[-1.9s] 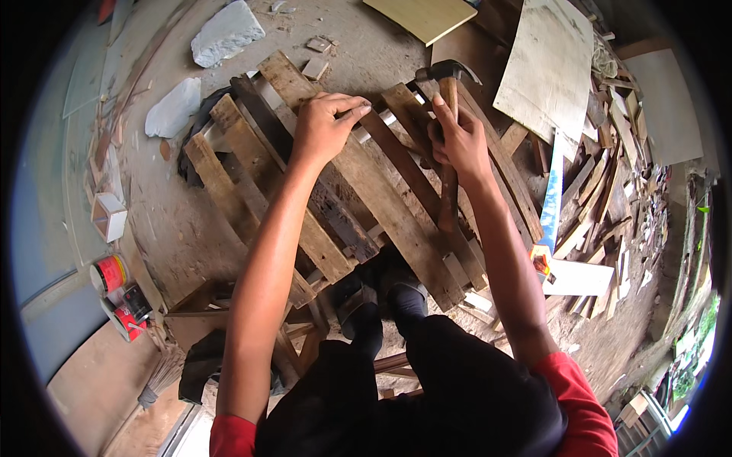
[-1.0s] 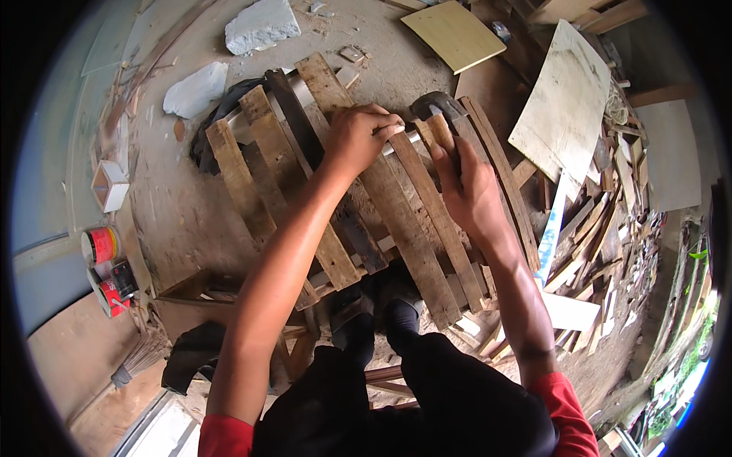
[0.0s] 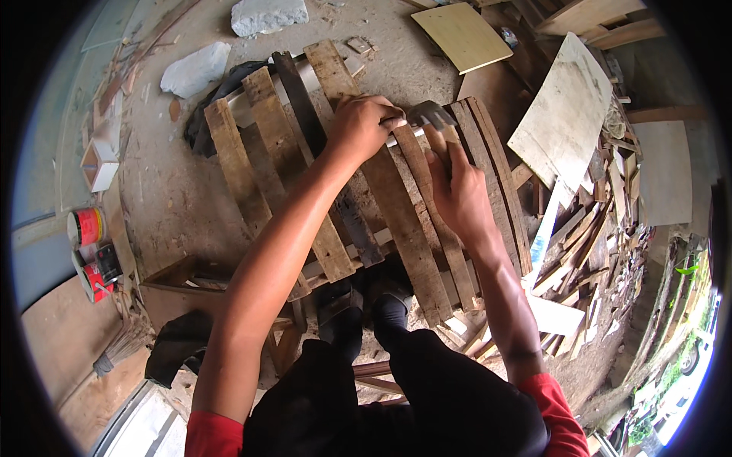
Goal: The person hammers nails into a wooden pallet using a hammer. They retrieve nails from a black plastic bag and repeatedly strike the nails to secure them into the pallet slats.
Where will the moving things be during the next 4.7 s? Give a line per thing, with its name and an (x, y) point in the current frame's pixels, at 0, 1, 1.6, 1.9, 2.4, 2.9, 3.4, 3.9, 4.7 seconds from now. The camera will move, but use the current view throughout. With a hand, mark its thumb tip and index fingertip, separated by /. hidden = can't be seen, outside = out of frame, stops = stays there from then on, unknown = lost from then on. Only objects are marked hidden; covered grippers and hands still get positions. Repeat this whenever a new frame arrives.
claw hammer with wooden handle: (444, 158) (463, 164) (464, 165) (463, 164) (450, 150) (457, 148) (447, 151) (458, 156) (463, 150)
right hand: (433, 157)/(444, 156) (459, 151)/(448, 164) (460, 150)/(448, 162) (457, 150)/(448, 163) (442, 152)/(451, 139) (447, 155)/(456, 134) (437, 158)/(445, 147) (447, 162)/(448, 158) (452, 163)/(454, 153)

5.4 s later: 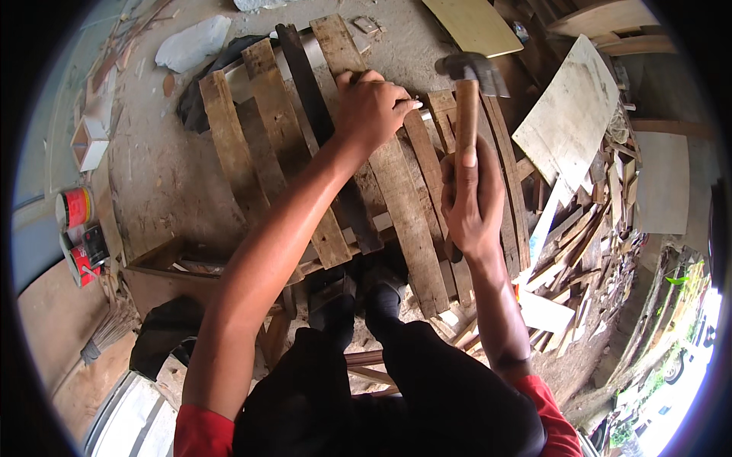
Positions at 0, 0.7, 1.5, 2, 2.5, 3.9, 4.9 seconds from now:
claw hammer with wooden handle: (467, 135) (467, 130) (483, 123) (470, 120) (460, 128) (474, 129) (466, 138)
left hand: (417, 106)/(405, 100) (414, 115)/(401, 94) (414, 133)/(396, 96) stops
right hand: (463, 151)/(454, 136) (459, 151)/(454, 140) (472, 146)/(474, 129) (469, 149)/(473, 128) (460, 159)/(465, 143) (460, 172)/(456, 154) (474, 181)/(448, 172)

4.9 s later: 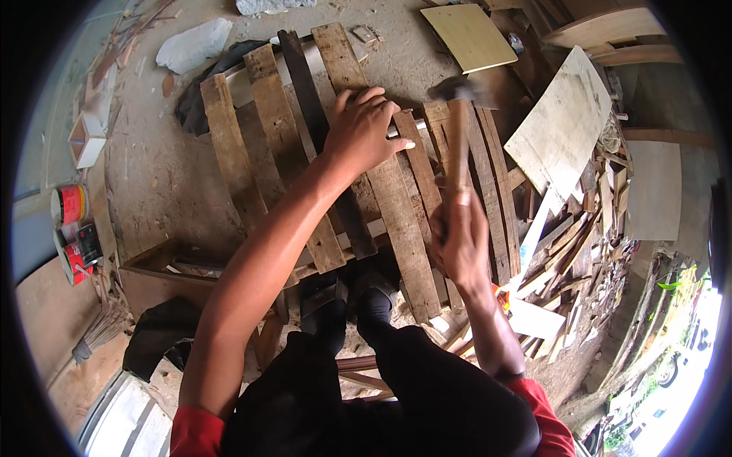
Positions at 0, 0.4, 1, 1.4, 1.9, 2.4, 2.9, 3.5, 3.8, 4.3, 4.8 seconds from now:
claw hammer with wooden handle: (459, 151) (444, 157) (577, 184) (454, 151) (544, 183) (433, 166) (433, 166) (489, 166) (468, 157) (427, 165) (483, 190)
left hand: (408, 142)/(393, 107) (407, 143)/(393, 107) (369, 115)/(379, 83) (371, 115)/(381, 84) (370, 118)/(382, 87) (374, 117)/(386, 89) (374, 117)/(385, 88) (374, 117)/(387, 89) (378, 116)/(385, 87) (373, 115)/(382, 83) (354, 158)/(357, 140)
right hand: (466, 193)/(441, 184) (453, 190)/(428, 198) (514, 231)/(471, 186) (447, 199)/(420, 203) (477, 220)/(450, 202) (446, 196)/(424, 212) (441, 198)/(429, 223) (457, 212)/(440, 216) (460, 198)/(437, 213) (440, 194)/(429, 222) (481, 237)/(487, 238)

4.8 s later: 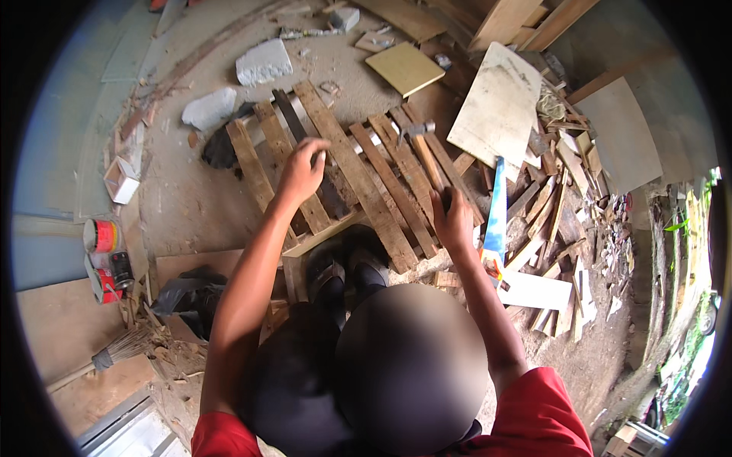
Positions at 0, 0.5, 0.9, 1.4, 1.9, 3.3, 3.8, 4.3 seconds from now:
claw hammer with wooden handle: (430, 166) (444, 177) (443, 181) stops
black plastic bag of nails: (189, 299) (189, 299) (211, 316) (218, 280) (235, 285) (236, 281) (233, 285) (234, 289)
left hand: (328, 155)/(329, 146) (242, 215)/(236, 202) (187, 283)/(183, 290) (245, 295)/(219, 272) (239, 303)/(220, 287) (242, 304)/(223, 287) (240, 307)/(222, 291) (247, 310)/(225, 292)
right hand: (434, 194)/(443, 198) (414, 164)/(427, 156) (145, 267)/(157, 242) (245, 299)/(239, 295) (249, 274)/(244, 256) (238, 277)/(244, 264) (260, 311)/(250, 304) (268, 317)/(262, 308)

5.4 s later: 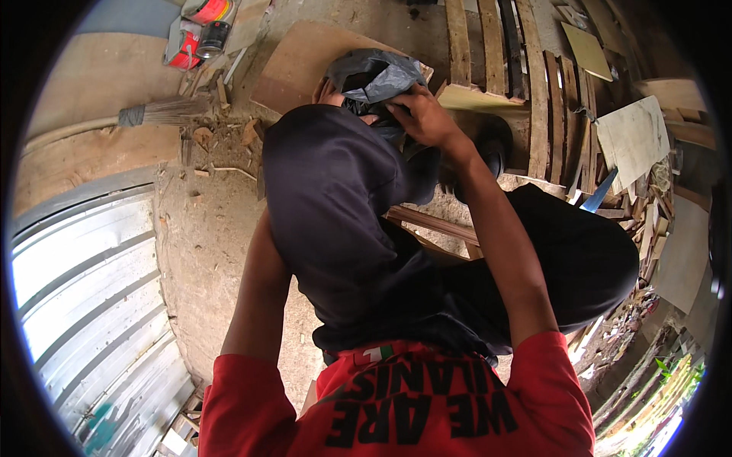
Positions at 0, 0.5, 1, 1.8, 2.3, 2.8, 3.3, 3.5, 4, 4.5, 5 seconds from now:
black plastic bag of nails: (374, 86) (374, 81) (374, 79) (383, 79) (382, 81) (382, 80) (380, 77) (381, 75) stops
left hand: (371, 114)/(356, 78) (357, 106)/(354, 81) (357, 97)/(356, 77) (366, 107)/(363, 85) (364, 110)/(360, 88) (362, 107)/(359, 90) (366, 103)/(365, 79) (361, 98)/(360, 71) stops
right hand: (392, 115)/(388, 98) (389, 111)/(379, 100) (390, 106)/(380, 95) (400, 67)/(390, 63) (395, 74)/(385, 71) (389, 83)/(387, 74) (384, 82)/(390, 69) (377, 86)/(386, 67) (385, 92)/(385, 75) (382, 107)/(378, 90) (385, 111)/(373, 94)

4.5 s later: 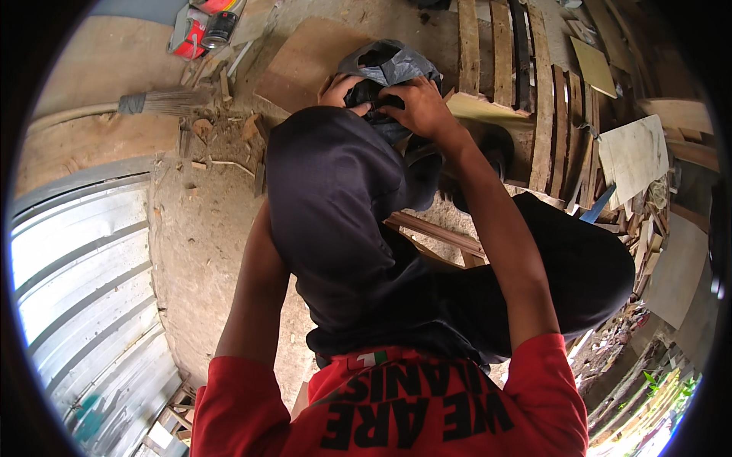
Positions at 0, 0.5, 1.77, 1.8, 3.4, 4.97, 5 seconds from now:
black plastic bag of nails: (387, 75) (388, 75) (382, 81) (382, 81) (379, 82) (421, 76) (421, 76)
small metal nail: hidden hidden hidden hidden (402, 90) (517, 180) (516, 182)
left hand: (365, 104)/(363, 75) (360, 102)/(361, 75) (369, 122)/(365, 82) (369, 121)/(364, 82) (369, 113)/(366, 70) (520, 176)/(518, 172) (518, 178)/(516, 175)
right hand: (386, 111)/(383, 94) (388, 115)/(378, 98) (379, 118)/(370, 105) (379, 118)/(370, 106) (417, 80)/(404, 77) (562, 195)/(573, 197) (561, 193)/(573, 196)

